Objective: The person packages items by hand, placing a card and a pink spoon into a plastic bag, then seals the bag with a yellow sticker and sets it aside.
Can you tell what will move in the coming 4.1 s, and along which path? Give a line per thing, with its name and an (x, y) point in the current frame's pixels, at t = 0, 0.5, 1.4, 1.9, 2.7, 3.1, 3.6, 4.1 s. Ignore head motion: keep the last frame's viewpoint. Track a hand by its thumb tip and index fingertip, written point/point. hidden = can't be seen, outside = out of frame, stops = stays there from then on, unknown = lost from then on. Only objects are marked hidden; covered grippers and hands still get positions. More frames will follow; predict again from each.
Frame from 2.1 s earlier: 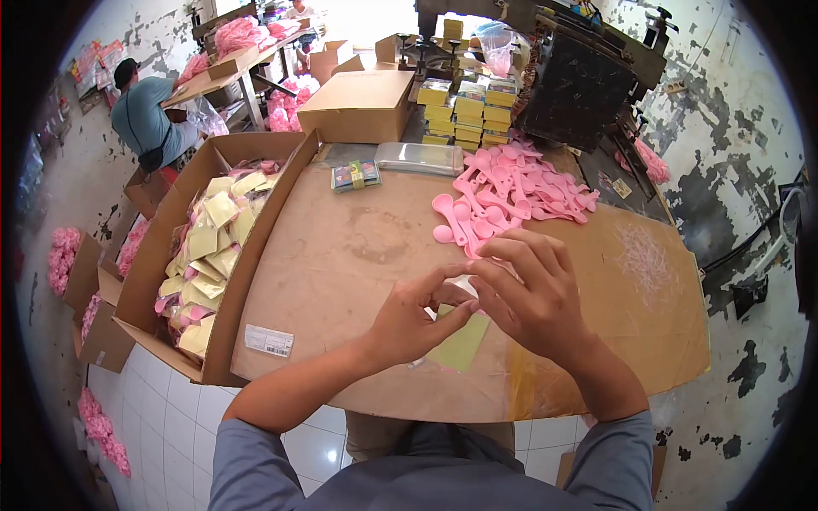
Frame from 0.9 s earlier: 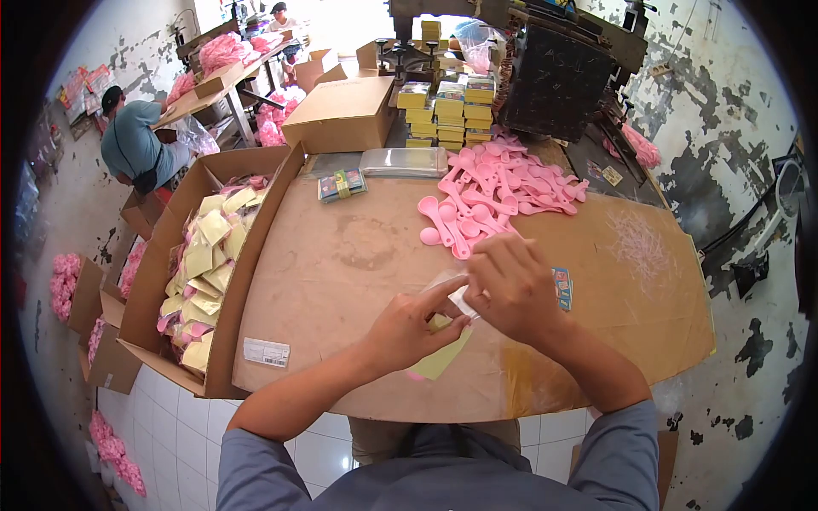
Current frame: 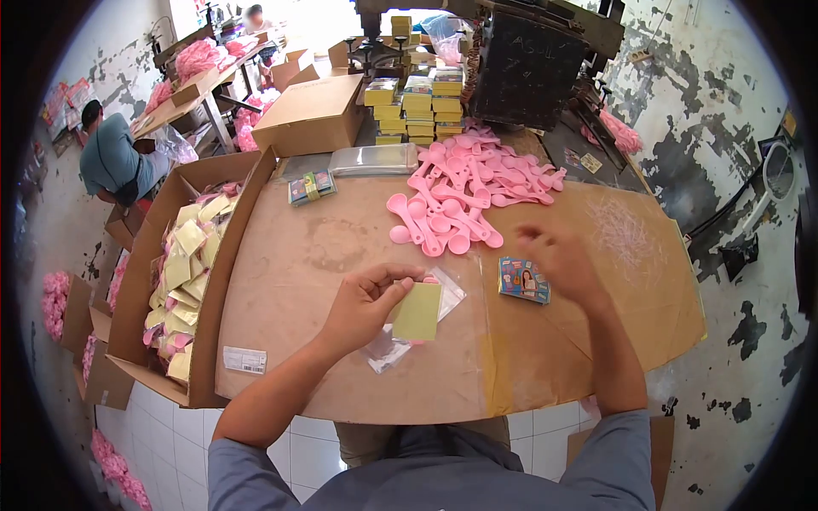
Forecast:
clear packet with yellow-backed card and pink spoon: (417, 312) (427, 313) (434, 318) (433, 316) (242, 180) hidden hidden hidden
left hand: (410, 281)/(420, 272) (414, 287)/(419, 278) (405, 293)/(414, 284) (410, 288)/(414, 278) (247, 215)/(267, 199) (392, 268)/(391, 248) (411, 294)/(405, 264) (407, 296)/(399, 283)
right hand: (526, 248)/(522, 229) (448, 287)/(440, 275) (462, 287)/(451, 281) (453, 301)/(442, 271) (535, 220)/(536, 203) (556, 203)/(555, 191) (637, 198)/(633, 185) (634, 222)/(631, 209)

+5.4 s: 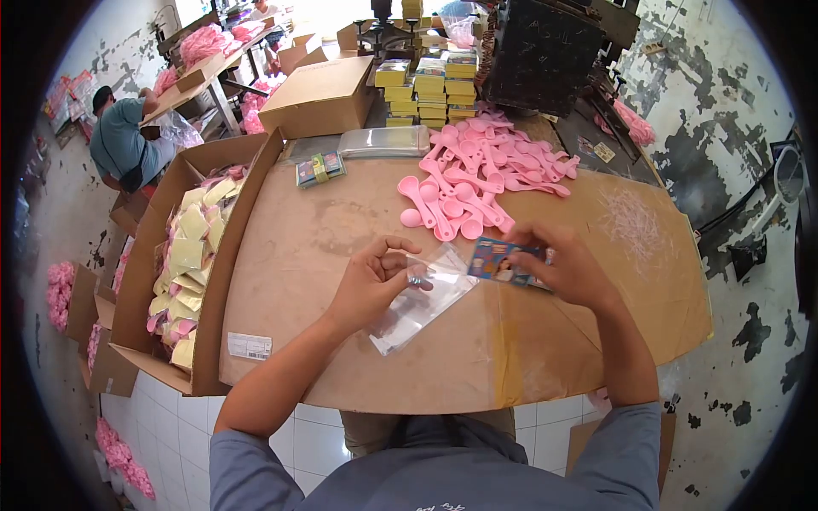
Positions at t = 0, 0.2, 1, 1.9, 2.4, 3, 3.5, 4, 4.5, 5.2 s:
clear plastic bag: (415, 294) (416, 299) (420, 294) (417, 297) (420, 305) (416, 327) (441, 325) (435, 313) (432, 312) (417, 328)
blue picture card with yellow back: (505, 262) (476, 249) (423, 293) (416, 293) (417, 304) (409, 343) (439, 339) (429, 327) (427, 326) (415, 337)
pink plastic spoon: hidden hidden hidden (472, 248) (464, 272) (421, 343) (452, 333) hidden hidden (401, 358)
left hand: (419, 270)/(417, 252) (422, 271)/(419, 248) (428, 282)/(428, 251) (425, 276)/(428, 253) (431, 286)/(434, 266) (435, 287)/(445, 278) (420, 276)/(436, 256) (436, 298)/(447, 265) (431, 291)/(442, 260) (434, 305)/(433, 255)
right hand: (518, 257)/(513, 237) (487, 245)/(483, 225) (464, 284)/(454, 266) (511, 228)/(502, 240) (491, 245)/(482, 238) (471, 306)/(449, 291) (464, 301)/(450, 296) (462, 276)/(452, 264) (461, 255)/(455, 242) (442, 273)/(438, 251)

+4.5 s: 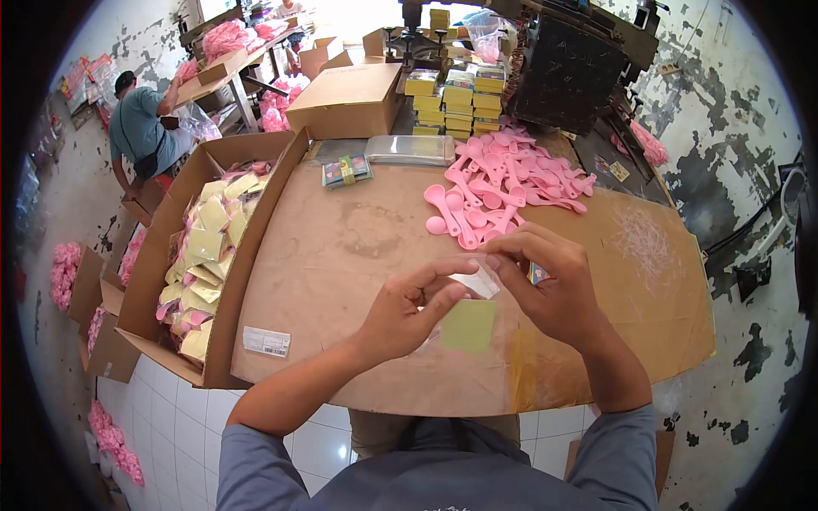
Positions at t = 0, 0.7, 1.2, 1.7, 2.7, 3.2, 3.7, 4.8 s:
clear plastic bag: (469, 313) (450, 329) (450, 312) (457, 302) (469, 305) (469, 309) (468, 279) hidden
blue picture card with yellow back: (468, 324) (452, 337) (451, 313) (457, 303) (469, 306) (469, 309) (469, 278) hidden
pink plastic spoon: hidden (429, 358) (429, 337) (449, 333) (456, 338) (459, 344) (457, 316) hidden
clear plastic bag: hidden hidden (425, 326) (425, 326) (425, 326) (425, 326) (425, 326) (444, 302)
left hand: (462, 295)/(474, 266) (461, 310)/(464, 261) (451, 289)/(456, 260) (448, 271)/(455, 257) (447, 286)/(460, 276) (448, 287)/(459, 280) (447, 280)/(454, 265) (440, 282)/(437, 265)
right hand: (495, 261)/(491, 250) (473, 279)/(472, 257) (661, 233)/(659, 220) (607, 232)/(599, 216) (494, 278)/(483, 277) (488, 284)/(482, 275) (489, 284)/(480, 266) (571, 271)/(571, 261)

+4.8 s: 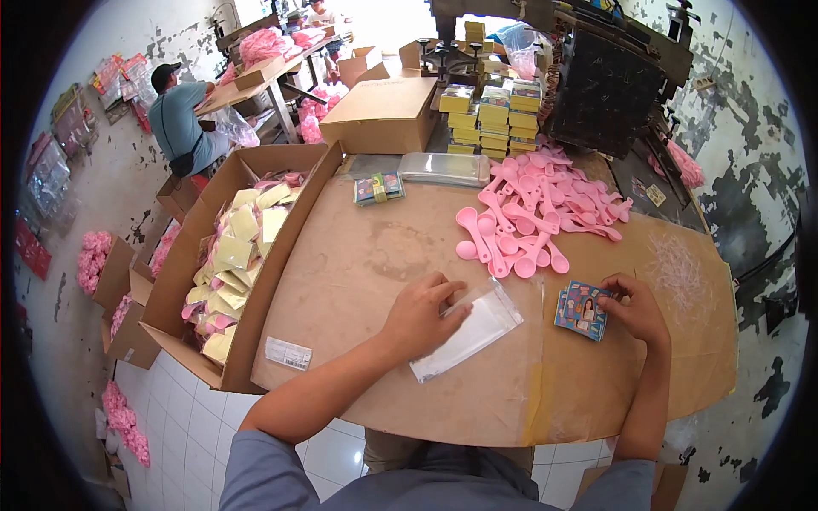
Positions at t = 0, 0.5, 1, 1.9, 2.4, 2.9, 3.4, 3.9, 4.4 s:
blue picture card with yellow back: (582, 309) (573, 311) (518, 290) (467, 347) (461, 335) (464, 340) (461, 342) stops
left hand: (466, 310)/(464, 292) (464, 304)/(463, 292) (472, 308)/(471, 275) (476, 324)/(483, 297) (472, 312)/(477, 290) (475, 316)/(480, 294) (474, 321)/(479, 299) stops
right hand: (601, 304)/(602, 293) (587, 305)/(585, 294) (534, 285)/(535, 269) (521, 307)/(518, 302) (525, 484)/(517, 485) unknown

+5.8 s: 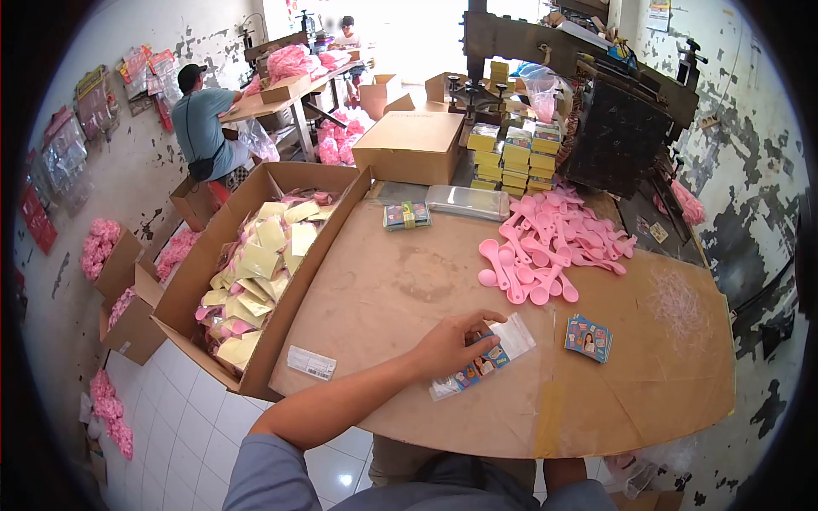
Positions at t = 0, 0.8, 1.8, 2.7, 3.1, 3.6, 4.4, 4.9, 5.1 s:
clear plastic bag: (483, 355) (485, 356) (485, 354) (486, 354) (479, 352) (482, 347) (487, 365) (498, 347) (508, 350)
blue picture card with yellow back: (479, 362) (480, 362) (480, 362) (483, 357) (476, 353) (477, 350) (480, 375) (500, 364) (509, 359)
pink plastic spoon: hidden hidden hidden hidden hidden (537, 300) (487, 364) (510, 342) (512, 330)
left hand: (497, 343)/(501, 324) (497, 343)/(502, 323) (497, 342)/(502, 323) (496, 334)/(500, 327) (490, 322)/(493, 322) (490, 320)/(493, 317) (503, 345)/(513, 344) (500, 340)/(514, 325) (497, 353)/(510, 335)

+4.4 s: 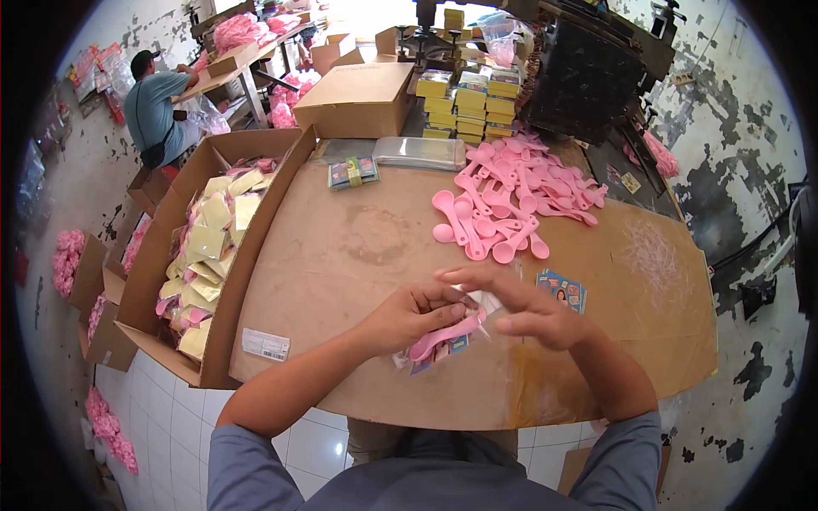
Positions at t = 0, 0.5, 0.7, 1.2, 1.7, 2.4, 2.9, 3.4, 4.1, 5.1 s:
clear plastic bag: (445, 336) (454, 316) (467, 319) (454, 304) (459, 318) (447, 335) (449, 326) (451, 321) (465, 314) (467, 295)
blue picture card with yellow back: (438, 347) (460, 335) (469, 330) (464, 331) (459, 333) (443, 345) (449, 329) (451, 324) (465, 318) (467, 295)
pink plastic spoon: (445, 335) (468, 310) (469, 295) hidden hidden hidden hidden hidden (463, 350) (474, 334)
left hand: (462, 310)/(475, 308) (457, 307)/(473, 288) (456, 322)/(470, 299) (464, 319)/(470, 275) (452, 301)/(466, 277) (449, 304)/(458, 271) (443, 287)/(449, 251) (440, 281)/(447, 254) (444, 290)/(456, 279) (453, 299)/(456, 279)
right hand: (484, 322)/(458, 290) (476, 307)/(477, 298) (481, 285)/(484, 277) (494, 272)/(501, 265) (476, 268)/(474, 250) (496, 256)/(495, 243) (677, 246)/(676, 226) (480, 309)/(472, 275) (492, 285)/(485, 279) (492, 303)/(481, 273)

